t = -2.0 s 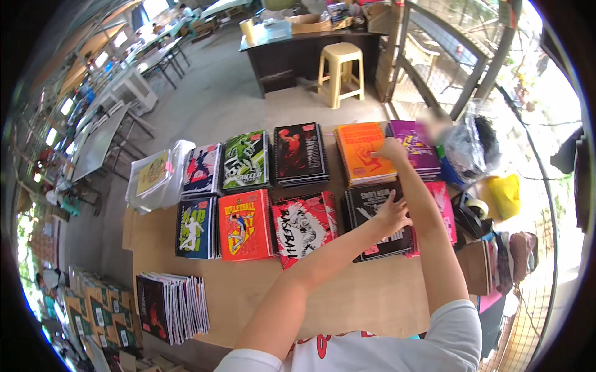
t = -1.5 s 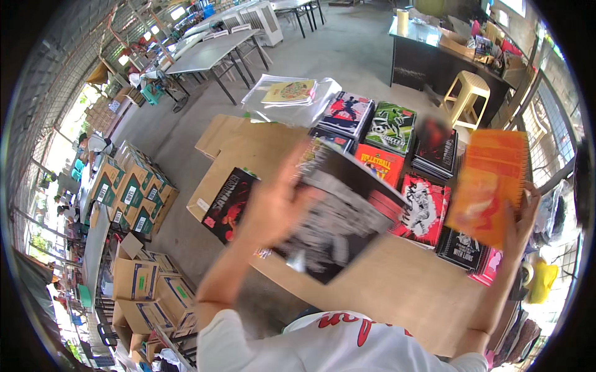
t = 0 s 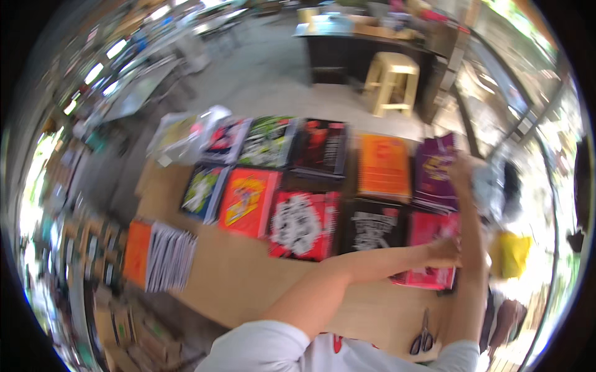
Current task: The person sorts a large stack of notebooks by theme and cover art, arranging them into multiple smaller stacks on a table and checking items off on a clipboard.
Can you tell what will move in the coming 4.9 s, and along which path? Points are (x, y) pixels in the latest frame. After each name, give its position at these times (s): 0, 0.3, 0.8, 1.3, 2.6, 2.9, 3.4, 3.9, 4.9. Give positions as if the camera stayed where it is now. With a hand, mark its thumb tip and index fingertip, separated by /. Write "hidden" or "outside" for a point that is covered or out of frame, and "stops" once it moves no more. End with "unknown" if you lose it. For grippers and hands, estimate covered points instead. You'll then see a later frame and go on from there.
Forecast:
pink notebook: (430, 247) (330, 206) (179, 208) hidden hidden hidden hidden hidden hidden
purple track and field notebook: (436, 167) (373, 132) (147, 251) (140, 246) (140, 246) (140, 246) hidden hidden hidden
blue badminton notebook: (201, 191) (201, 191) (201, 191) (201, 191) (223, 192) (173, 163) (152, 252) hidden hidden
navy, white and pink notebook: (226, 139) (226, 139) (226, 139) (226, 139) (227, 131) (205, 124) (120, 173) (128, 252) hidden
red-orange volleyball notebook: (248, 200) (248, 200) (248, 200) (248, 200) (248, 200) (248, 200) (248, 200) (248, 200) (135, 254)
green soccer notebook: (267, 141) (267, 141) (267, 141) (267, 141) (267, 141) (267, 141) (267, 141) (267, 141) (167, 177)
left hand: (458, 256)/(464, 254) (256, 249)/(251, 225) (153, 226)/(145, 210) (120, 236)/(121, 221) (210, 189)/(200, 177) (159, 151)/(157, 140) (133, 241)/(130, 228) (115, 236)/(102, 218) (121, 250)/(120, 239)
right hand: (454, 160)/(460, 148) (427, 138)/(428, 100) (166, 234)/(173, 212) (174, 202)/(181, 187) (232, 137)/(227, 132) (223, 140)/(212, 137) (160, 164)/(157, 131) (170, 226)/(172, 206) (183, 157)/(189, 140)

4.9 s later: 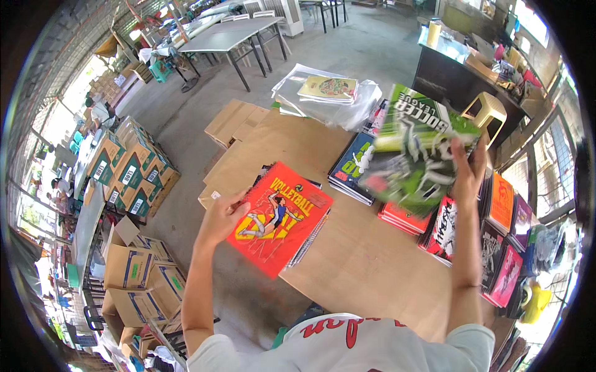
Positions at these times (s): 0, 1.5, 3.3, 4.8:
red-orange volleyball notebook: (277, 219) (240, 242) hidden hidden
green soccer notebook: (419, 151) (275, 208) hidden hidden
red baseball notebook: (444, 231) (431, 218) hidden hidden
black and red basketball notebook: hidden (470, 170) (274, 204) hidden
orange notebook: (501, 202) (501, 202) (504, 208) (332, 241)
left hand: (249, 207)/(247, 191) (410, 222)/(412, 206) (472, 244)/(476, 230) (463, 298)/(468, 282)
right hand: (447, 142)/(451, 128) (473, 174)/(468, 167) (506, 203)/(503, 201) (511, 239)/(514, 233)

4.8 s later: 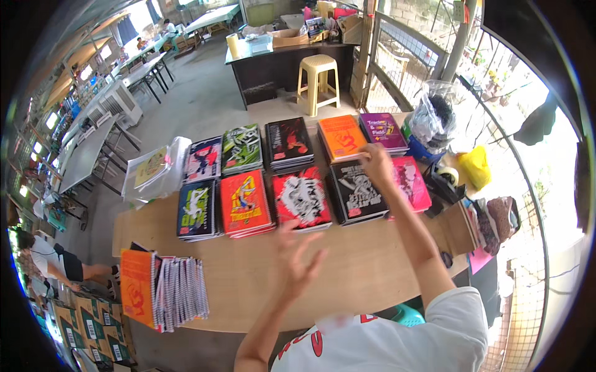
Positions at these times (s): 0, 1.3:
pink notebook: (410, 184) (127, 307)
purple track and field notebook: (383, 132) (141, 273)
left hand: (319, 253)/(310, 237) (122, 274)/(123, 264)
right hand: (358, 157)/(356, 151) (147, 242)/(147, 226)

